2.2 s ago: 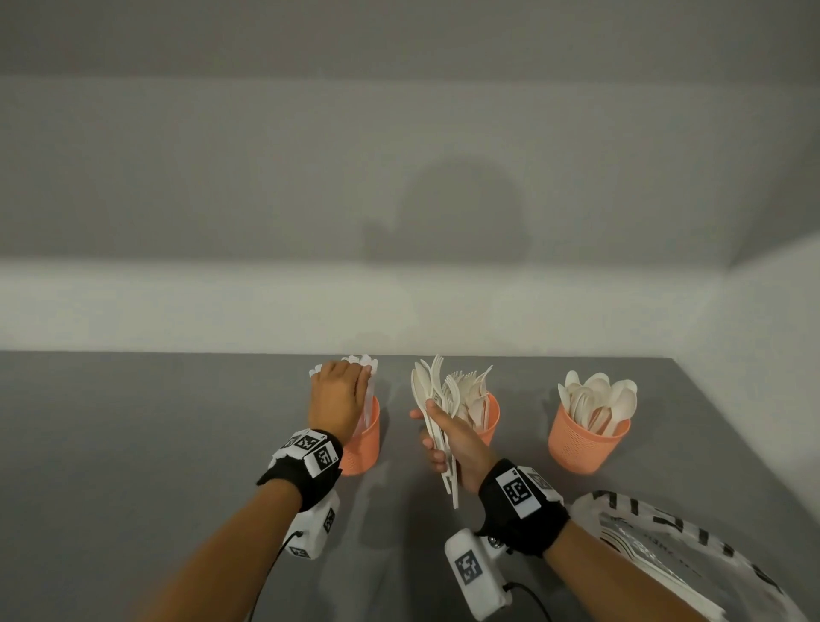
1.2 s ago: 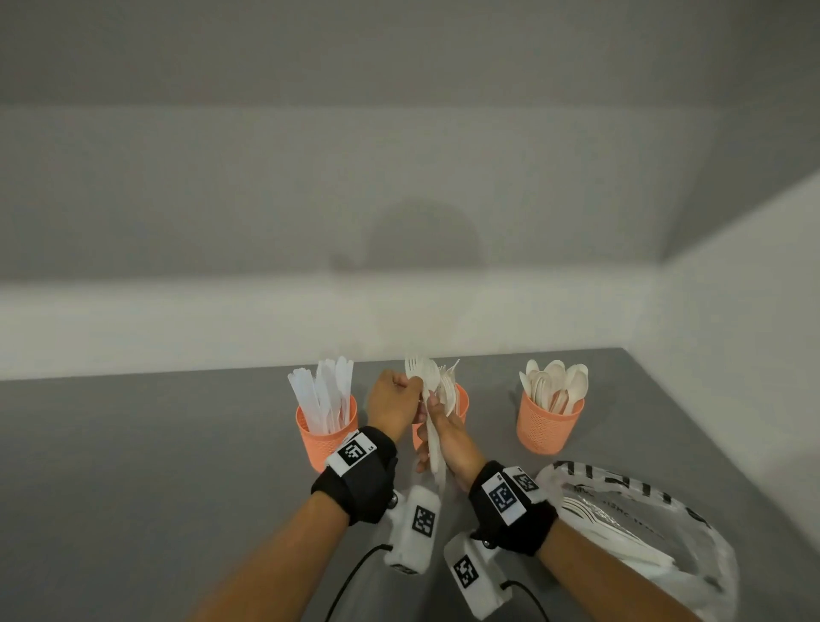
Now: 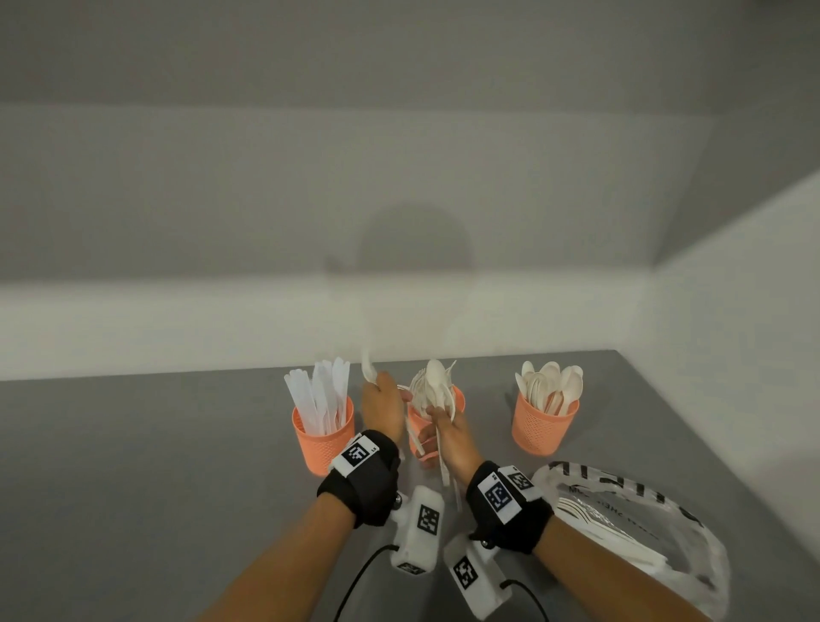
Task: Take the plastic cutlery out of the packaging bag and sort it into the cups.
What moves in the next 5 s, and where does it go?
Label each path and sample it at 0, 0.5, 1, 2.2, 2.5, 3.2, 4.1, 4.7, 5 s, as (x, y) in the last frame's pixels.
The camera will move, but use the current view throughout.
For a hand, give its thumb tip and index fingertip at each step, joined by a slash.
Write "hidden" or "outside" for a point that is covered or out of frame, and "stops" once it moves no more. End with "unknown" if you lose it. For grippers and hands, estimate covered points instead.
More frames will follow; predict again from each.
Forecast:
clear plastic bag with black lettering: (634, 536) (634, 536) (634, 536) (634, 536) (634, 536) (634, 536) (634, 536) (634, 536) (614, 547)
bunch of white plastic cutlery: (438, 404) (434, 386) (441, 379) (436, 387) (486, 356) (581, 373) hidden hidden hidden
few white plastic forks: (373, 378) (417, 384) (402, 389) (408, 369) (435, 363) (448, 361) hidden hidden hidden
left hand: (383, 377)/(400, 388) (445, 394)/(447, 397) (432, 375)/(436, 386) (423, 376)/(427, 378) (465, 340)/(463, 370) (457, 339)/(454, 375) (461, 376)/(452, 363) (511, 384)/(507, 360) (560, 500)/(554, 498)
right hand: (433, 406)/(422, 407) (420, 394)/(422, 401) (433, 387)/(429, 395) (444, 395)/(434, 369) (479, 359)/(475, 353) (570, 357)/(566, 371) (527, 368)/(533, 357) (546, 383)/(547, 393) (598, 540)/(591, 526)

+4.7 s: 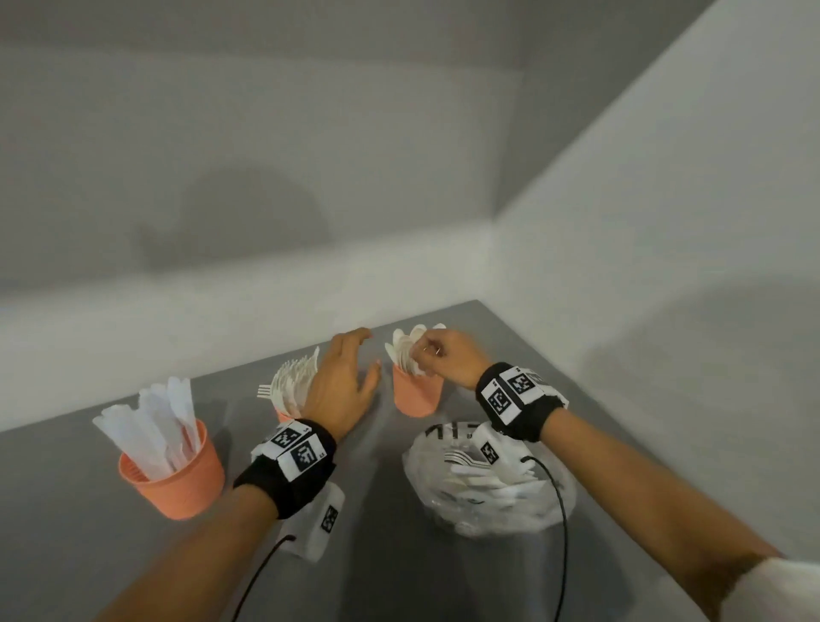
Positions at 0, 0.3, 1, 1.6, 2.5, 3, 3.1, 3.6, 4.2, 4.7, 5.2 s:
clear plastic bag with black lettering: (487, 480) (483, 492) (468, 493) (459, 499) (454, 503) (450, 479) stops
bunch of white plastic cutlery: (484, 475) (484, 475) (458, 481) (446, 483) (450, 469) (438, 395) (412, 380) (278, 381) (233, 385) (165, 425) (157, 460)
left hand: (376, 361)/(369, 336) (442, 457)/(437, 456) (405, 469)/(421, 450) (395, 462)/(403, 441) (400, 465)/(402, 435) (390, 428)/(400, 434) (357, 421)/(371, 426) (258, 408)/(314, 412) (220, 415)/(278, 419) (250, 390)/(249, 395) (237, 387)/(271, 407)
right hand: (411, 351)/(414, 360) (478, 483)/(472, 470) (447, 485)/(455, 456) (446, 500)/(446, 471) (439, 486)/(434, 453) (403, 351)/(423, 378) (385, 338)/(404, 362) (257, 378)/(274, 389) (228, 380)/(239, 393) (224, 435)/(218, 412) (191, 467)/(214, 474)

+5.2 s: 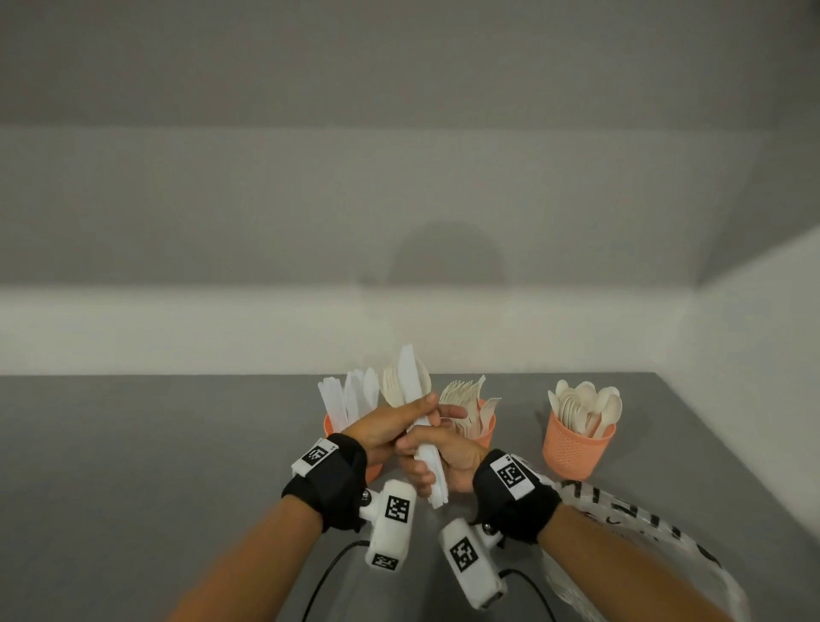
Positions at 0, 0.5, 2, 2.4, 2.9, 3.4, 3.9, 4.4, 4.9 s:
bunch of white plastic cutlery: (419, 421) (420, 427) (425, 414) (434, 408) (434, 410) (432, 414) (440, 410) (456, 425) (451, 428)
few white plastic knives: hidden hidden (407, 427) (355, 372) (346, 385) hidden hidden hidden hidden
left hand: (439, 388)/(455, 414) (437, 395)/(433, 400) (397, 399)/(403, 399) (344, 346)/(344, 337) (345, 383)/(332, 337) (361, 405)/(358, 392) (409, 385)/(396, 369) (393, 389)/(417, 393) (446, 399)/(454, 414)
right hand: (391, 441)/(410, 453) (398, 444)/(396, 439) (407, 408)/(400, 410) (417, 407)/(414, 416) (423, 405)/(418, 423) (431, 395)/(415, 422) (435, 398)/(422, 417) (448, 410)/(430, 432) (447, 403)/(433, 438)

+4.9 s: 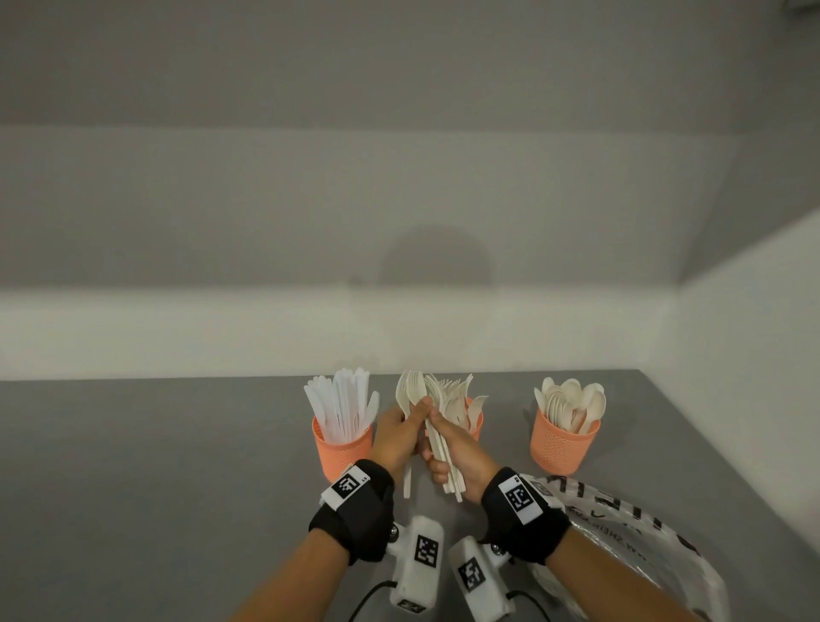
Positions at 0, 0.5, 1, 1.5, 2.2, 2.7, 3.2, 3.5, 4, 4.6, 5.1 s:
bunch of white plastic cutlery: (434, 426) (451, 421) (441, 410) (437, 417) (434, 432) (458, 431) (591, 391) (606, 386) (572, 400) hidden hidden
few white plastic forks: (406, 417) (387, 411) (407, 396) (398, 406) (385, 401) (425, 394) (452, 375) (460, 368) (471, 394) hidden hidden
left hand: (430, 397)/(438, 411) (382, 391)/(401, 399) (427, 396)/(435, 394) (422, 404)/(432, 415) (408, 393)/(410, 399) (443, 403)/(442, 387) (459, 377)/(467, 392) (475, 362)/(484, 368) (483, 399)/(484, 367) (487, 411)/(470, 398) (551, 437)/(559, 422)
right hand: (431, 401)/(416, 436) (437, 405)/(422, 420) (427, 405)/(419, 416) (435, 404)/(422, 414) (432, 415)/(411, 455) (443, 428)/(439, 413) (587, 374)/(583, 371) (612, 371)/(606, 365) (581, 404)/(560, 391) (550, 399)/(564, 381) (567, 429)/(567, 441)

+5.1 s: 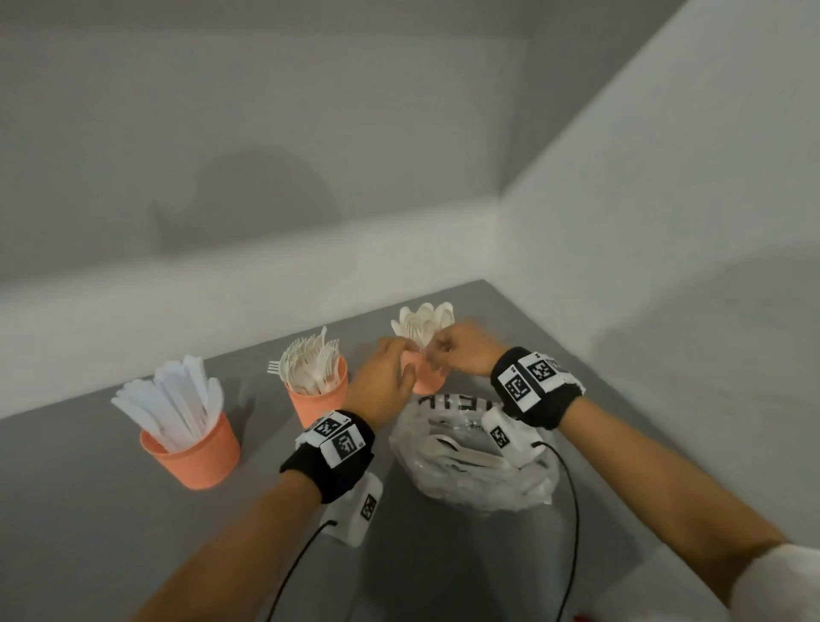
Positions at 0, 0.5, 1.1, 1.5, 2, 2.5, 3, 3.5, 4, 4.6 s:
clear plastic bag with black lettering: (474, 455) (478, 473) (459, 478) (454, 479) (453, 479) (461, 472) (474, 442) stops
bunch of white plastic cutlery: (469, 455) (449, 460) (443, 452) (448, 458) (448, 452) (471, 422) (392, 327) (285, 343) (256, 401) (267, 400)
left hand: (410, 366)/(415, 349) (427, 474)/(431, 433) (415, 458)/(420, 423) (414, 462)/(419, 427) (418, 462)/(417, 425) (421, 435)/(419, 403) (349, 379)/(379, 397) (283, 358)/(301, 364) (268, 359)/(271, 376) (237, 351)/(228, 353)
right hand: (423, 354)/(426, 364) (464, 489)/(451, 437) (446, 476)/(447, 438) (450, 482)/(458, 466) (446, 484)/(452, 451) (459, 439)/(456, 436) (372, 321)/(372, 316) (271, 361)/(266, 363) (231, 426)/(230, 430) (235, 409)/(252, 421)

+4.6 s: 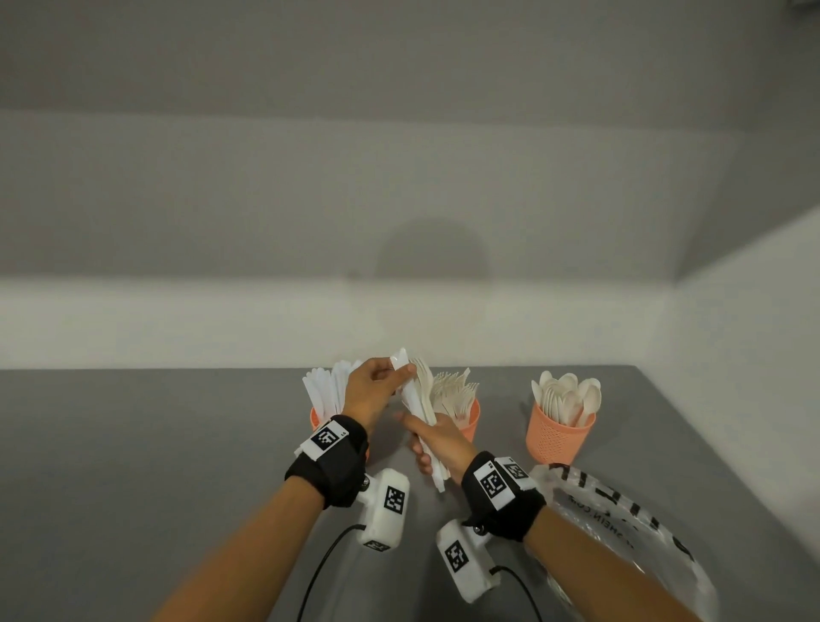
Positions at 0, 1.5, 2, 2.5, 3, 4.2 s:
bunch of white plastic cutlery: (422, 413) (435, 410) (443, 404) (430, 398) (432, 402) (436, 402)
few white plastic knives: hidden (383, 388) (357, 399) (313, 340) hidden hidden
left hand: (410, 364)/(400, 363) (403, 364)/(401, 367) (355, 357)/(365, 376) (328, 315)/(332, 346) (353, 376)/(348, 387) (445, 363)/(433, 378)
right hand: (396, 411)/(406, 427) (420, 397)/(413, 419) (429, 393)/(423, 416) (430, 377)/(418, 412) (428, 383)/(423, 418) (431, 404)/(427, 427)

